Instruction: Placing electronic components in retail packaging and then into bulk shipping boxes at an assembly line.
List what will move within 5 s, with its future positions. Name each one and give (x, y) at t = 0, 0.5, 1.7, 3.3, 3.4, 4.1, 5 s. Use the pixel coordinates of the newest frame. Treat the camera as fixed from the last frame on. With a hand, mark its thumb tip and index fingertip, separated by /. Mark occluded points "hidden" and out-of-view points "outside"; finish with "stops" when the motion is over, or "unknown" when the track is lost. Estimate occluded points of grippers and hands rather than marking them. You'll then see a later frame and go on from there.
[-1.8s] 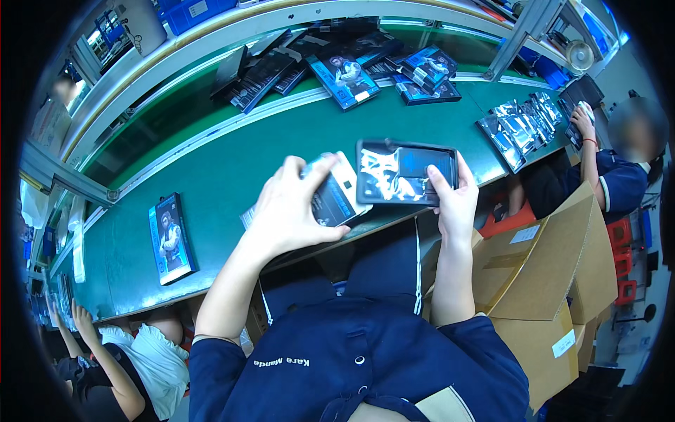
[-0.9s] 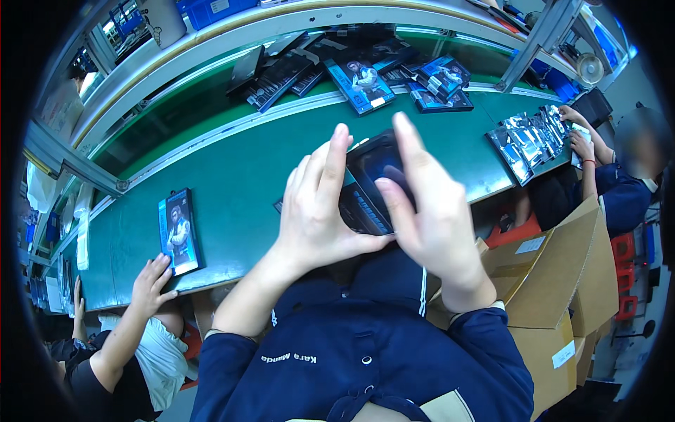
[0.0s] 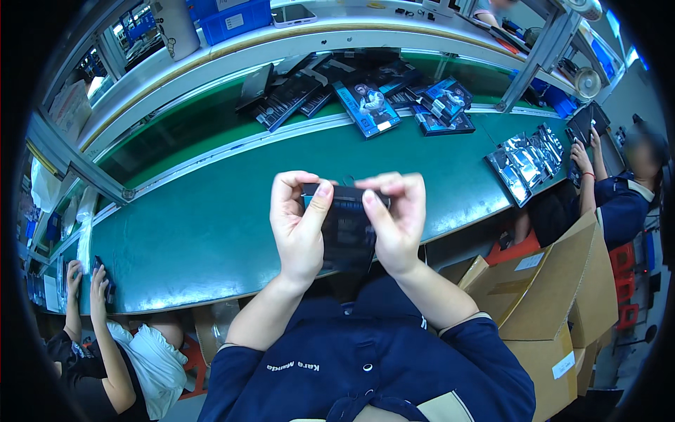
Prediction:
blue and black retail box: (346, 224) (341, 228) (194, 220) (179, 240) stops
blue and black retail box: (367, 105) (367, 105) (367, 101) (334, 236) (334, 237) (330, 230) (339, 218)
black tray with foil-bagged battery: (506, 177) (506, 177) (506, 177) (411, 202) (415, 204) (406, 203) (338, 205)
left hand: (329, 187)/(313, 178) (314, 201)/(300, 198) (222, 214)/(184, 188) (366, 270)/(342, 164) (362, 271)/(343, 164) (339, 255)/(343, 157) (359, 224)/(301, 199)
right hand: (367, 198)/(387, 187) (354, 210)/(380, 202) (363, 131)/(377, 93) (448, 194)/(452, 176) (449, 196)/(453, 173) (433, 182)/(441, 141) (369, 191)/(368, 163)

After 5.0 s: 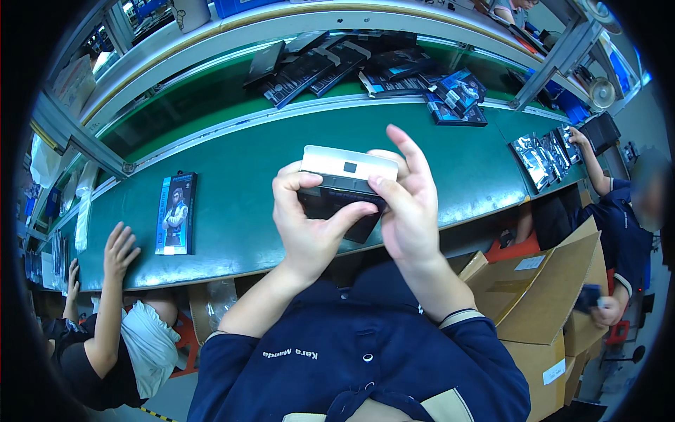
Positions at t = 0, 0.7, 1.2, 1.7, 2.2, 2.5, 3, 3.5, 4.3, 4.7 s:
blue and black retail box: (346, 198) (335, 203) (173, 203) (172, 217) stops
blue and black retail box: (460, 91) (460, 91) (450, 97) (351, 136) (348, 191) (359, 202) (360, 219) (329, 227) (367, 202) (360, 203)
black tray with foil-bagged battery: (530, 162) (530, 162) (530, 162) (529, 157) (498, 192) (448, 197) (431, 195) (430, 227) (372, 190) hidden
blue and black retail box: (457, 116) (457, 116) (427, 122) (279, 158) (308, 156) stops
blue and black retail box: hidden hidden hidden (309, 116) (333, 121) stops
left hand: (364, 207)/(305, 178) (353, 261)/(328, 173) (191, 222)/(173, 200) (330, 182)/(327, 157) (346, 231)/(350, 182) (361, 229)/(371, 177) (371, 267)/(376, 163) (364, 270)/(394, 169) (369, 210)/(324, 174) (343, 191)/(318, 179)
right hand: (377, 173)/(377, 145) (334, 177)/(349, 143) (424, 126)/(455, 104) (519, 158)/(533, 161) (510, 204)/(519, 206) (475, 206)/(492, 189) (464, 197)/(476, 175) (459, 208)/(471, 163) (387, 199)/(394, 167) (378, 199)/(409, 183)

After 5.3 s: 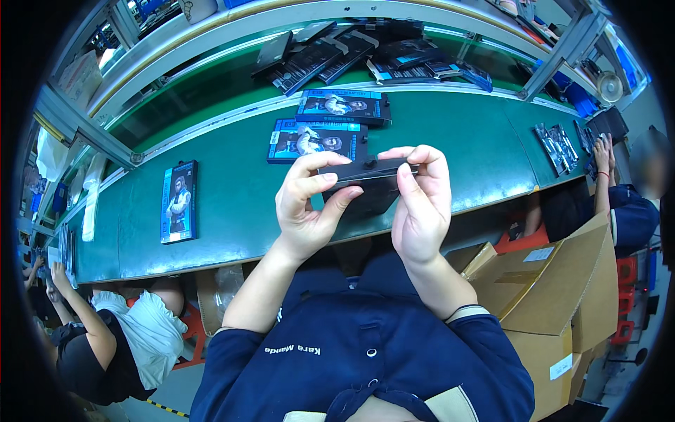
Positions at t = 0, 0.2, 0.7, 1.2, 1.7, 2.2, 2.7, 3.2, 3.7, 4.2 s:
blue and black retail box: (367, 185) (362, 188) (206, 170) (175, 206) (175, 206) (175, 206) (175, 206) (175, 206) hidden hidden
blue and black retail box: (316, 141) (316, 141) (312, 143) (346, 226) (315, 176) (365, 186) (361, 205) (314, 173) (344, 208) (358, 164)
black tray with foil-bagged battery: (550, 151) (550, 151) (550, 151) (550, 151) (541, 143) (467, 175) (443, 164) (433, 196) (433, 171) (371, 131)
left hand: (358, 194)/(333, 177) (358, 197)/(334, 179) (245, 202)/(197, 161) (329, 257)/(345, 214) (336, 224)/(340, 167) (367, 220)/(368, 155) (378, 243)/(371, 135) (351, 223)/(304, 97) (367, 242)/(352, 123) (399, 209)/(322, 119)
right hand: (404, 171)/(410, 159) (386, 184)/(403, 174) (333, 178)/(341, 137) (469, 146)/(483, 129) (544, 150)/(550, 155) (485, 178)/(507, 162) (470, 166)/(499, 132) (471, 181)/(511, 122) (470, 160)/(502, 102) (391, 185)/(395, 162)

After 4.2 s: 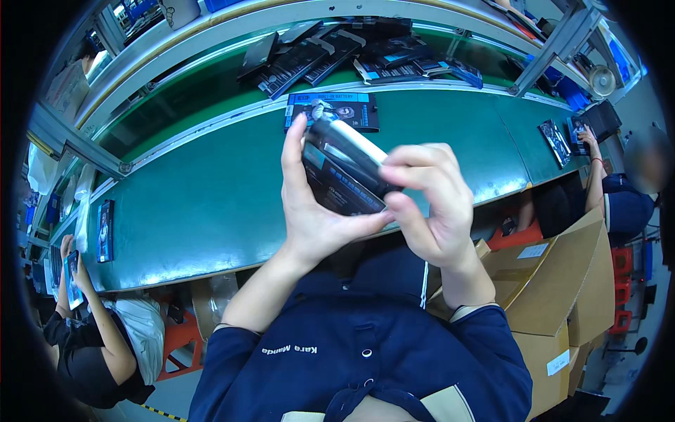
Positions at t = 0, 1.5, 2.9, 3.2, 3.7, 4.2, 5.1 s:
blue and black retail box: (343, 174) (207, 194) stops
blue and black retail box: (337, 111) (299, 163) (337, 229) (367, 211) (350, 193) (354, 188) (178, 204)
black tray with foil-bagged battery: (555, 143) (555, 143) (427, 202) (381, 171) hidden hidden hidden
left hand: (388, 216)/(305, 127) (288, 211)/(265, 166) (357, 265)/(352, 148) (397, 231)/(337, 125) (348, 191)/(311, 164) (345, 207)/(323, 152) (292, 172)/(260, 120)
right hand: (378, 194)/(381, 170) (348, 192)/(339, 167) (474, 185)/(502, 134) (391, 191)/(400, 139) (371, 185)/(375, 174) (359, 187)/(395, 159) (326, 150)/(335, 142)

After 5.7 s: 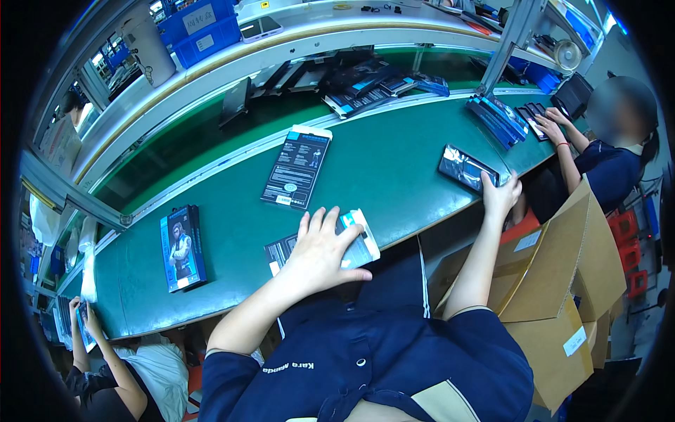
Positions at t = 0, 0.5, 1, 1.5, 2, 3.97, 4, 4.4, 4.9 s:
blue and black retail box: (329, 245) (346, 237) (322, 218) (295, 225) (296, 252) (175, 233) (173, 231) (169, 241) (169, 241)
black tray with foil-bagged battery: (467, 170) (405, 214) (397, 259) (400, 213) (374, 209) hidden hidden hidden hidden
left hand: (359, 275)/(359, 229) (372, 270)/(350, 193) (344, 251)/(280, 141) (329, 250)/(267, 149) (330, 274)/(280, 160) (187, 240)/(162, 223) (183, 242)/(160, 225) (261, 221)/(239, 197) (284, 226)/(266, 201)
right hand: (485, 173)/(502, 172) (436, 195)/(431, 181) (422, 238)/(424, 190) (436, 185)/(452, 131) (424, 174)/(437, 133) (330, 185)/(323, 154) (344, 174)/(339, 144) (531, 129)/(537, 144) (514, 121)/(523, 130)

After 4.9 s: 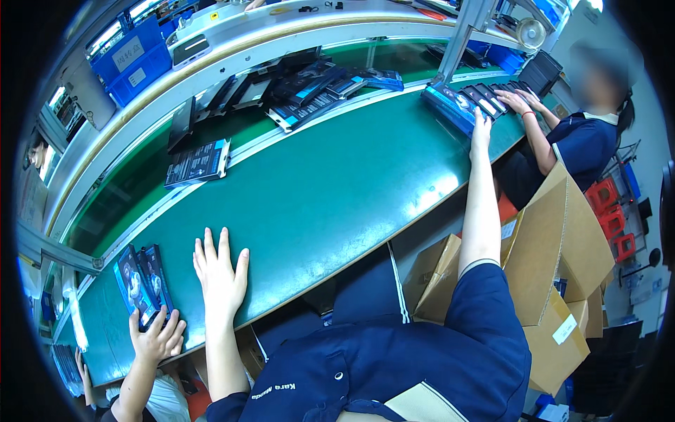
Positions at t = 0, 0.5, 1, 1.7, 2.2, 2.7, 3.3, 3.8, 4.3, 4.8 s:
stack of blue retail boxes: (451, 109) (435, 100) (348, 171) (126, 289) (137, 291) stops
large cardboard carton: (548, 274) (548, 274) (548, 274) (548, 274) (548, 274) (535, 328) (517, 304) (520, 303) (518, 295) (518, 294)
bunch of empty retail boxes: hidden hidden hidden hidden hidden (524, 361) (524, 361) (511, 345) (517, 321) (302, 162)
left hand: (241, 254)/(220, 230) (243, 253)/(221, 231) (268, 264)/(240, 235) (257, 362)/(239, 369) (413, 347)/(429, 327) (510, 348)/(523, 312) (452, 339)/(474, 312) (451, 337)/(462, 321) (455, 340)/(465, 322) (463, 341)/(474, 324)
right hand: (477, 107)/(487, 114) (445, 96)/(451, 100) (379, 168)/(381, 140) (137, 270)/(155, 241) (455, 418)/(456, 391) (541, 380)/(539, 385) (461, 364)/(494, 370) (499, 358)/(507, 323) (524, 340)/(532, 318) (306, 181)/(288, 148)

